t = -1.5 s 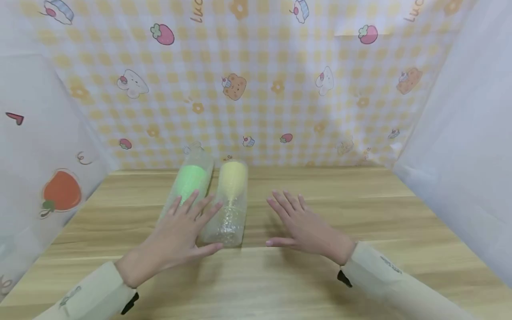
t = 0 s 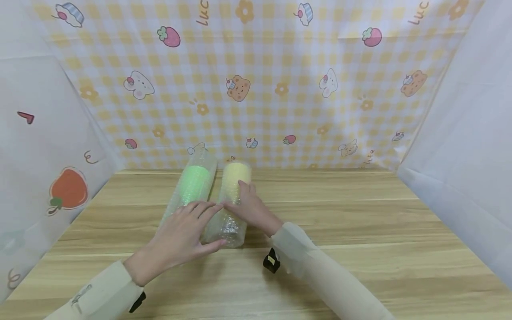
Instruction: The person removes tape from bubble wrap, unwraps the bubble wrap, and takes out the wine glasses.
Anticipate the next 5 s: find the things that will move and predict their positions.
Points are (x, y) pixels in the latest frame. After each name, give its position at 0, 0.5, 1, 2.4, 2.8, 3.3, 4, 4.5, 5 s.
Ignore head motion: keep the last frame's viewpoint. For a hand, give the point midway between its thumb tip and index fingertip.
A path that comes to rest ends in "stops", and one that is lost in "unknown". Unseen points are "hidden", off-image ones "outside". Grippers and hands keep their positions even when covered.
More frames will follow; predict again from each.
yellow plastic wine glass: (234, 192) (238, 197) (246, 208) (263, 211) (266, 211) (267, 214) (271, 216) (269, 221) (268, 222)
clear bubble wrap sheet: (232, 212) (238, 215) (245, 227) (265, 230) (269, 230) (269, 232) (273, 235) (272, 242) (270, 244)
left hand: (220, 224) (220, 226) (222, 222) (245, 217) (253, 214) (263, 222) (267, 231) (256, 217) (256, 212)
right hand: (228, 191) (236, 197) (247, 212) (275, 219) (277, 218) (276, 219) (278, 224) (277, 230) (279, 226)

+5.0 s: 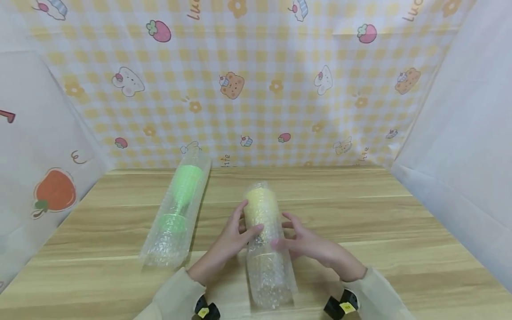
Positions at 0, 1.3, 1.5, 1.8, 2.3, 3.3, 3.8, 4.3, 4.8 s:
right hand: (275, 226) (252, 210) (251, 212) (253, 211) (254, 212) (251, 210) (252, 209) (263, 200) (291, 195)

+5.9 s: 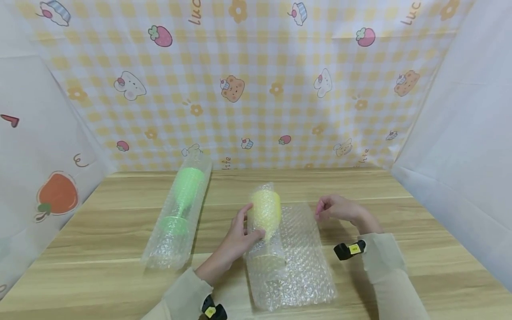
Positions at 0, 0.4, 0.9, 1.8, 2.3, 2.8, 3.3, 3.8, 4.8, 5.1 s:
clear bubble wrap sheet: (288, 252) (289, 252) (289, 252) (289, 252) (288, 253) (287, 253) (287, 253) (285, 253) (272, 255) (268, 255)
left hand: (254, 218) (255, 218) (255, 218) (255, 219) (256, 219) (259, 222) (268, 229) (266, 233) (224, 232) (219, 243)
right hand: (316, 219) (317, 223) (318, 226) (313, 239) (300, 256) stops

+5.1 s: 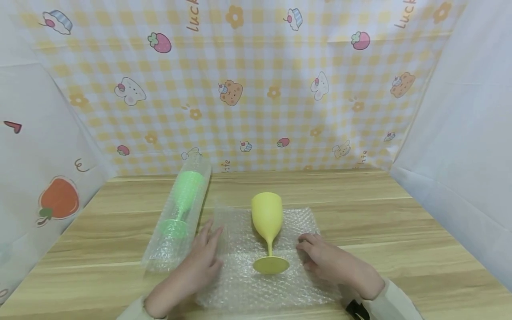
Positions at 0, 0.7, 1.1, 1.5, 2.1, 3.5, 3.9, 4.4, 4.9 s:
yellow plastic wine glass: (268, 227) (268, 227) (268, 227) (268, 227) (274, 227) (276, 227) (275, 225) (274, 207) (268, 204)
left hand: (218, 245) (218, 256) (226, 241) (240, 224) (260, 217) (276, 248) (275, 248) (275, 233) (270, 225)

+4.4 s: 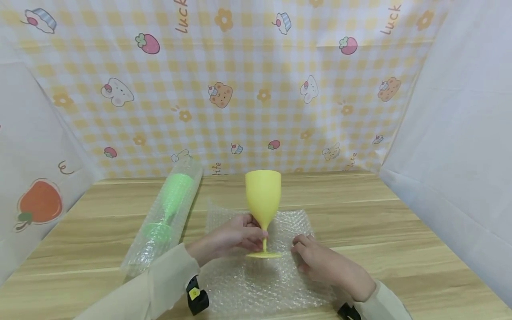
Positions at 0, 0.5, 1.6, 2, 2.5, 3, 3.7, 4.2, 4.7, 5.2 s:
yellow plastic wine glass: (263, 209) (257, 206) (252, 172) (266, 164) (270, 168) (268, 175) (267, 170) stops
left hand: (264, 235) (258, 228) (253, 189) (265, 180) (268, 182) (265, 187) (262, 185) (263, 183) (258, 180) (257, 217)

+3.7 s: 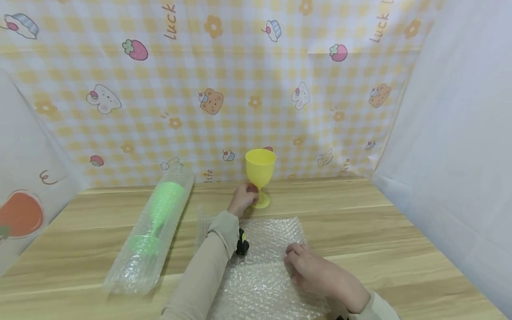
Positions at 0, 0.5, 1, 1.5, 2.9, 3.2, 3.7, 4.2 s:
left hand: (255, 192) (255, 189) (251, 187) (249, 226) (213, 292) (208, 282) (194, 264) (204, 255)
right hand: (288, 272) (288, 271) (288, 271) (288, 271) (287, 268) (291, 268) (295, 261) (309, 257)

